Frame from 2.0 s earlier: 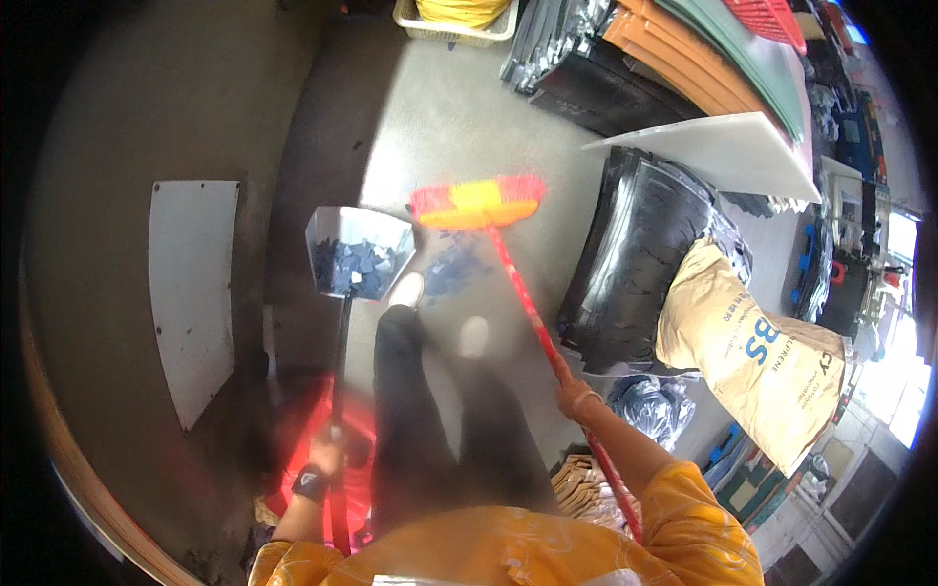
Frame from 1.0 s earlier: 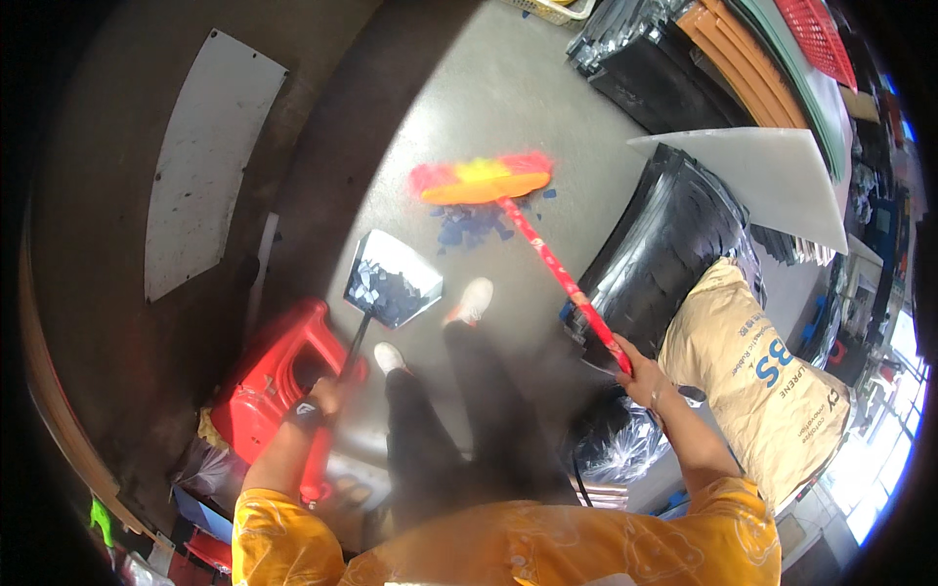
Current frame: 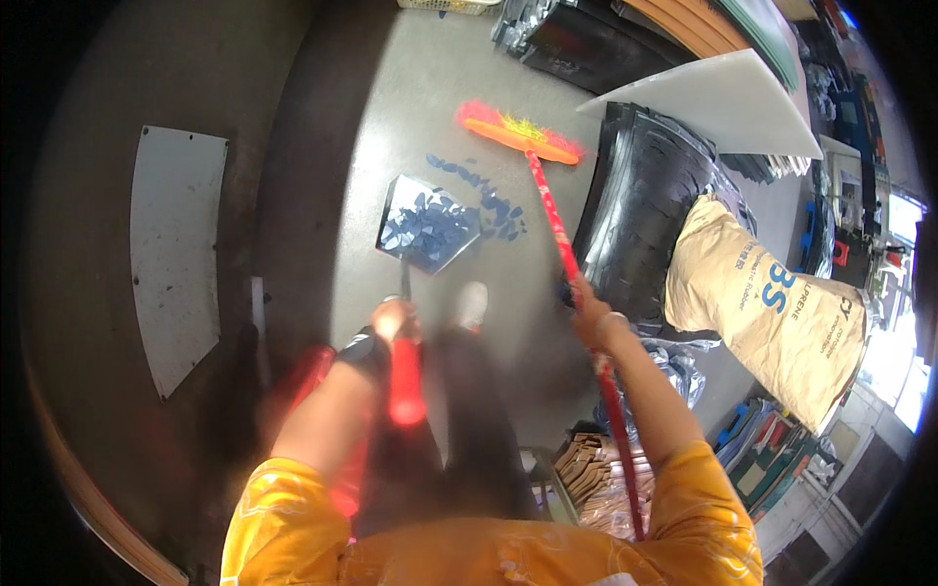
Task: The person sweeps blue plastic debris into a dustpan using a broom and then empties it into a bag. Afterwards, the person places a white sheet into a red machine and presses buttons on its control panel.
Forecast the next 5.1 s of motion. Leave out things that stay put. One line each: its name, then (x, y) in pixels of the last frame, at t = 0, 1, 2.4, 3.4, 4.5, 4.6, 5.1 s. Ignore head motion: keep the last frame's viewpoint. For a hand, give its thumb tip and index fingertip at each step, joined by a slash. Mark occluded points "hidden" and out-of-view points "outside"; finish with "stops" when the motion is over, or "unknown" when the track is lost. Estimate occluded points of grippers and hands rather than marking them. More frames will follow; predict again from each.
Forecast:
red and yellow broom: (542, 188) (478, 282) (456, 286) (410, 288) (423, 238) (436, 191) (462, 173)
long-handled metal dustpan: (427, 227) (419, 239) (359, 263) (336, 305) (315, 330) (314, 325) (413, 358)
blue plastic scraps: (435, 224) (417, 237) (361, 268) (347, 305) (322, 320) (325, 313) (410, 288)
left hand: (406, 304)/(405, 312) (373, 320)/(370, 327) (290, 366)/(290, 356) (319, 418)/(316, 416) (347, 409)/(347, 414) (357, 419)/(355, 423) outside
right hand: (579, 334)/(582, 286) (524, 470)/(534, 415) (477, 471)/(487, 421) (487, 433)/(455, 374) (524, 431)/(475, 371) (540, 415)/(504, 352) (515, 530)/(523, 485)

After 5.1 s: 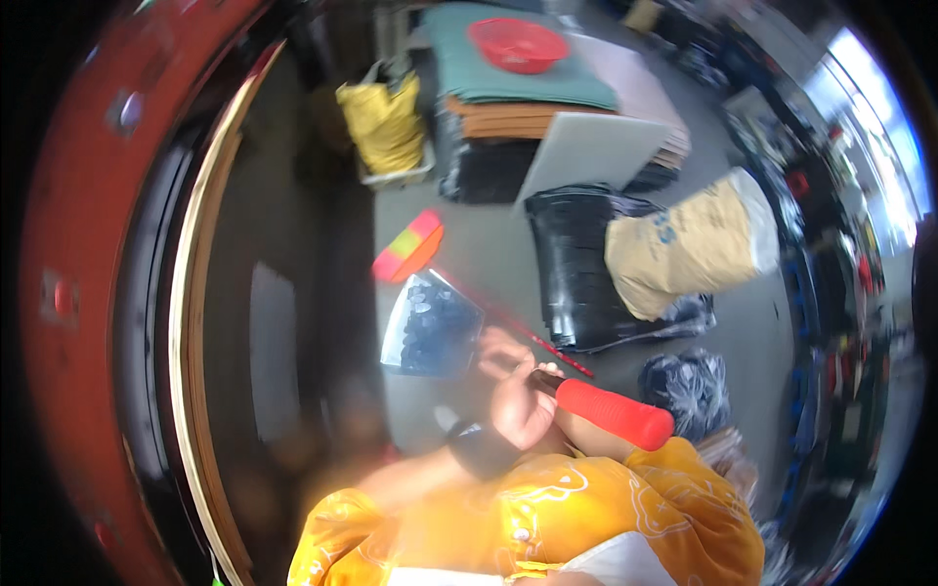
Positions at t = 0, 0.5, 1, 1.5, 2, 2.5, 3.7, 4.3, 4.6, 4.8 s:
red and yellow broom: (463, 293) (463, 293) (463, 293) (463, 293) (463, 293) (463, 293) (438, 284) (440, 283) (447, 287) (439, 267)
long-handled metal dustpan: (434, 328) (778, 216) (828, 218) (809, 207) (589, 98) (392, 161) (301, 239) stops
blue plastic scraps: (431, 325) (779, 217) (829, 217) hidden hidden hidden hidden hidden hidden hidden
left hand: (534, 359)/(534, 345) (697, 352)/(701, 354) (634, 268)/(634, 267) (537, 312)/(543, 307) (452, 187)/(436, 174) (355, 174)/(355, 178) (308, 137)/(288, 144) (391, 310)/(396, 324) (378, 312)/(392, 321) (392, 333)/(399, 344)
right hand: (497, 362)/(493, 341) (914, 250)/(905, 258) (874, 136)/(869, 144) (747, 80)/(757, 86) outside/(595, 4) (395, 219)/(391, 208) (461, 292)/(471, 291) (475, 301)/(478, 298) (471, 296)/(477, 296) (465, 285)/(472, 284)

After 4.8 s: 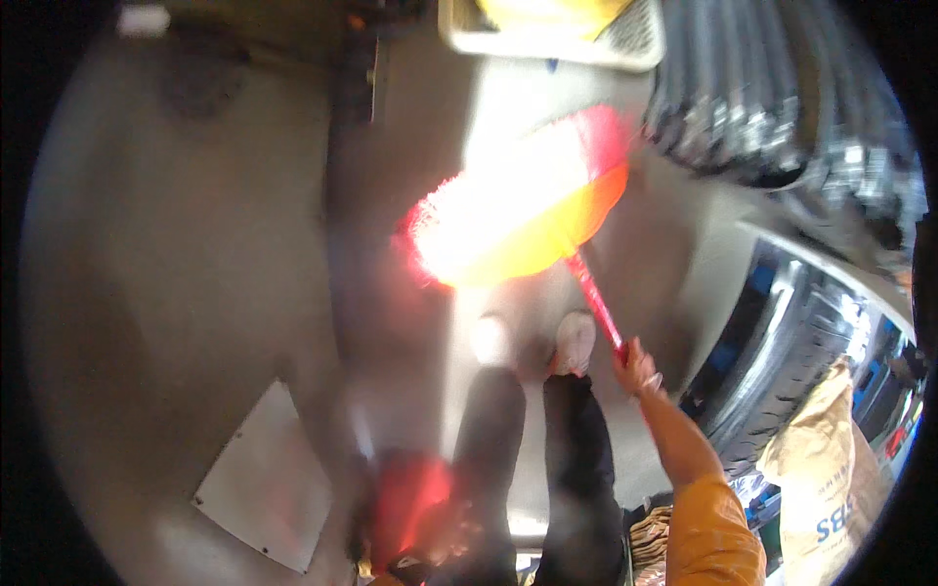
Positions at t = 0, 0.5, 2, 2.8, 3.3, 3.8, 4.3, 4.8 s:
red and yellow broom: (582, 274) (702, 441) hidden hidden hidden hidden hidden hidden
tan paper sack with white lining: (821, 476) (821, 476) (821, 476) (821, 476) (821, 476) (821, 476) (815, 501) (820, 556)
left hand: (458, 505)/(466, 505) (377, 474)/(380, 465) (299, 432)/(313, 449) (142, 279)/(143, 303) (546, 441)/(572, 369) unknown
right hand: (613, 353)/(624, 345) (688, 557)/(703, 504) unknown

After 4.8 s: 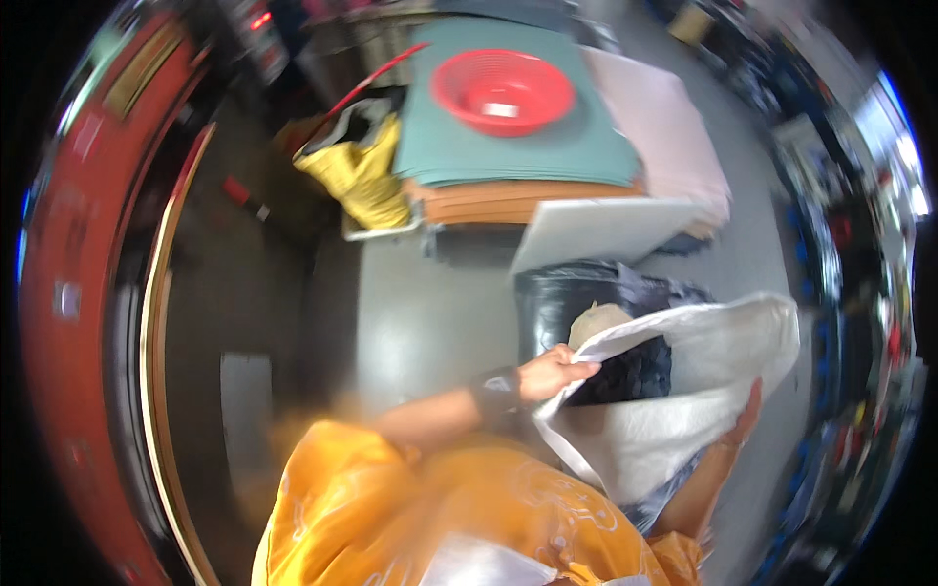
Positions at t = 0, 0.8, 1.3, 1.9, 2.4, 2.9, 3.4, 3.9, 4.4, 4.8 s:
tan paper sack with white lining: (660, 388) (314, 284) (326, 216) (316, 208) (316, 208) (316, 208) (316, 208) hidden hidden hidden
green air blow gun: hidden outside outside outside outside outside outside outside outside (175, 567)
red wooden sliding press table with white board: (154, 352) (154, 352) (154, 352) (154, 352) (154, 352) (192, 416) (209, 432) (212, 439) (211, 458) (162, 417)
left hand: (590, 365)/(574, 382) (259, 305)/(265, 326) (273, 227)/(277, 243) (215, 220)/(192, 221) (174, 500)/(171, 476) (224, 506)/(222, 489) outside outside outside (201, 584)/(198, 581)
right hand: (755, 382)/(744, 364) (357, 184)/(349, 194) (370, 178)/(377, 187) (351, 215)/(354, 226) (173, 481)/(147, 480) (153, 416)/(136, 410) (175, 441)/(155, 431) (173, 455)/(161, 431) (176, 455)/(162, 435) (151, 438)/(149, 429)

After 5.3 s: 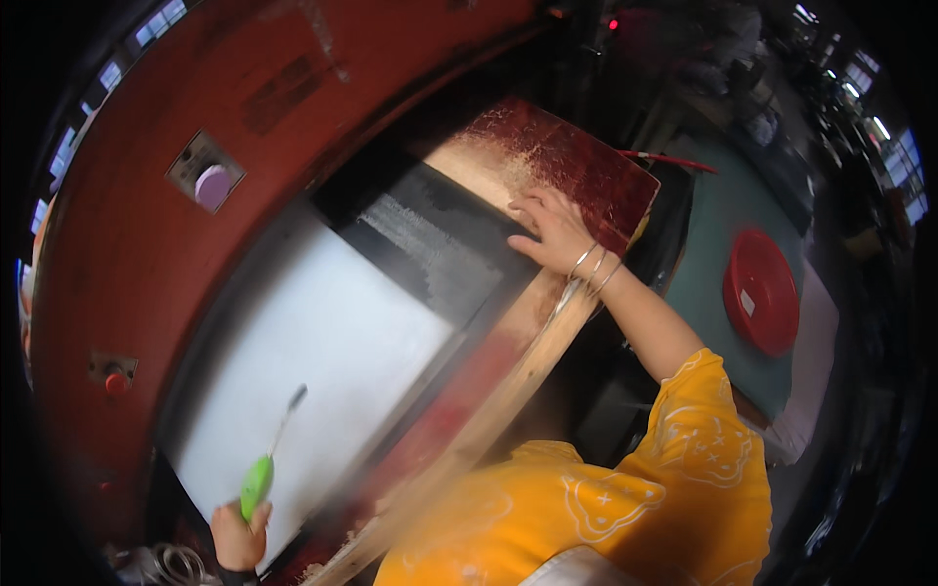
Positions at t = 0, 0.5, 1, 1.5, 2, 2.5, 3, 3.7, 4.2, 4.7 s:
green air blow gun: (258, 483) (344, 261) (416, 136) (350, 141) (246, 233) (243, 237) outside outside (206, 574) (146, 562)
left hand: (261, 504)/(253, 514) (348, 301)/(323, 328) (409, 160)/(376, 188) (345, 160)/(306, 191) (250, 258)/(235, 279) (253, 263)/(216, 290) outside outside (212, 578)/(223, 585) (155, 582)/(140, 568)
right hand: (515, 240)/(513, 206) (553, 211)/(544, 178) (575, 219)/(567, 186) (590, 203)/(579, 185) (589, 217)/(576, 185) (586, 218)/(574, 185) (593, 213)/(581, 187) (426, 458)/(399, 442) (347, 561)/(336, 559) (341, 561)/(334, 549)

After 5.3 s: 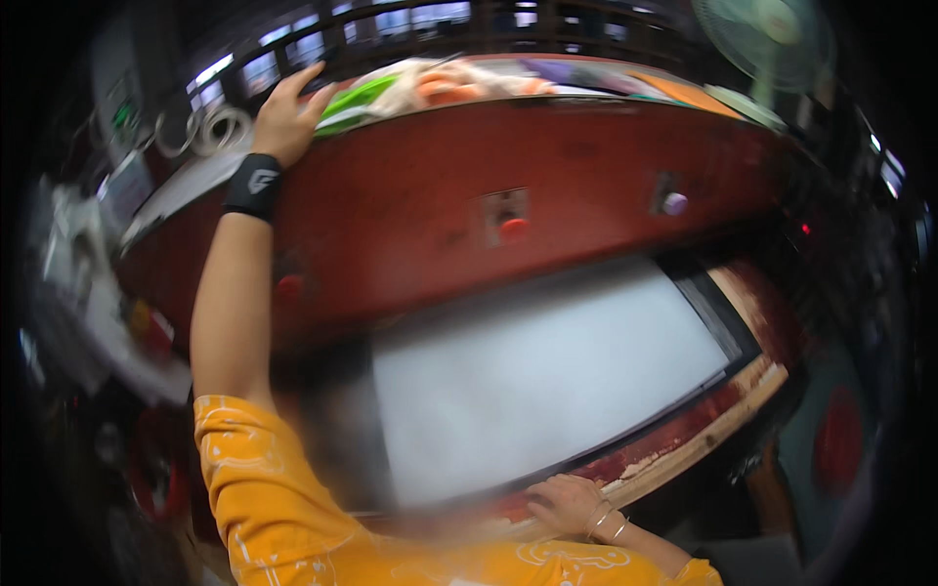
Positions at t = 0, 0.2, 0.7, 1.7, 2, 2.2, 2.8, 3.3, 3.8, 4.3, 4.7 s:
green air blow gun: (352, 100) (304, 122) stops
left hand: (332, 94)/(323, 75) (323, 309)/(308, 272) outside unknown
right hand: (534, 506)/(533, 494) (538, 502)/(538, 490) (515, 531)/(512, 516) (314, 519)/(297, 495) (300, 522)/(298, 501) (276, 529)/(267, 507) (263, 523)/(267, 520) (251, 525)/(263, 520) (267, 524)/(271, 516) outside/(450, 581) outside

